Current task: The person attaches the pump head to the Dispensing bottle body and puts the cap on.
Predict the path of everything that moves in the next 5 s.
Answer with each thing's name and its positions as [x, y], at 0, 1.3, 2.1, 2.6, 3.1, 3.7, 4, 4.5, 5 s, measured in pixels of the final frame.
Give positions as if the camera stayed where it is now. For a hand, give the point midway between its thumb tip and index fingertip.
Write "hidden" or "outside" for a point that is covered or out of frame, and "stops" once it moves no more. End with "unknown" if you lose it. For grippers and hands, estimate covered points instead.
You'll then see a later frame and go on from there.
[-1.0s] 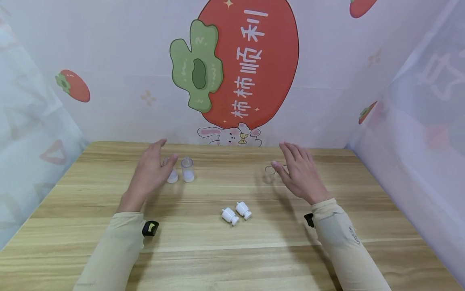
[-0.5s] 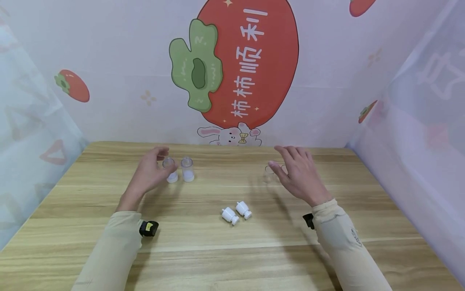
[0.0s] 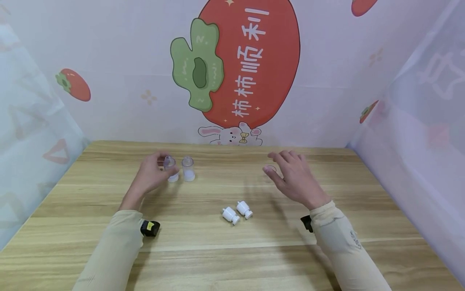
clear dispensing bottle body: [171, 169] [171, 168] [171, 159] [172, 155] [175, 153] [184, 154] [193, 158] [204, 163] [210, 168]
white pump head: [244, 209] [244, 209] [244, 209] [244, 209] [244, 208] [245, 207] [245, 206] [246, 203] [247, 200]
left hand: [169, 163] [169, 166] [171, 158] [173, 155] [177, 153] [187, 154] [194, 158] [205, 165] [212, 171]
right hand: [263, 164] [247, 186] [241, 200] [240, 206] [241, 209] [242, 210] [242, 209] [243, 206] [243, 203]

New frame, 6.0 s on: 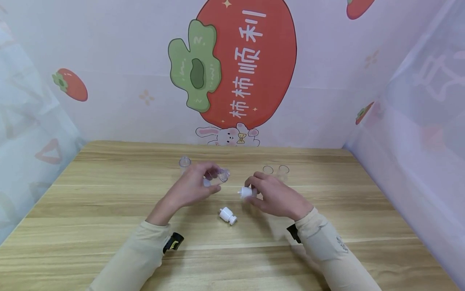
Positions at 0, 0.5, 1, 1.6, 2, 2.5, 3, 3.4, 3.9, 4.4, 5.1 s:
clear dispensing bottle body: [216, 177] [217, 180] [217, 182] [220, 185] [221, 186] [223, 187] [225, 187] stops
white pump head: [247, 192] [248, 189] [248, 186] [248, 179] [248, 178] [247, 178] [246, 179] stops
left hand: [217, 182] [218, 185] [216, 186] [217, 188] [219, 189] [220, 190] [222, 191] [224, 191] stops
right hand: [244, 197] [244, 194] [244, 190] [243, 184] [243, 182] [243, 181] [241, 182] stops

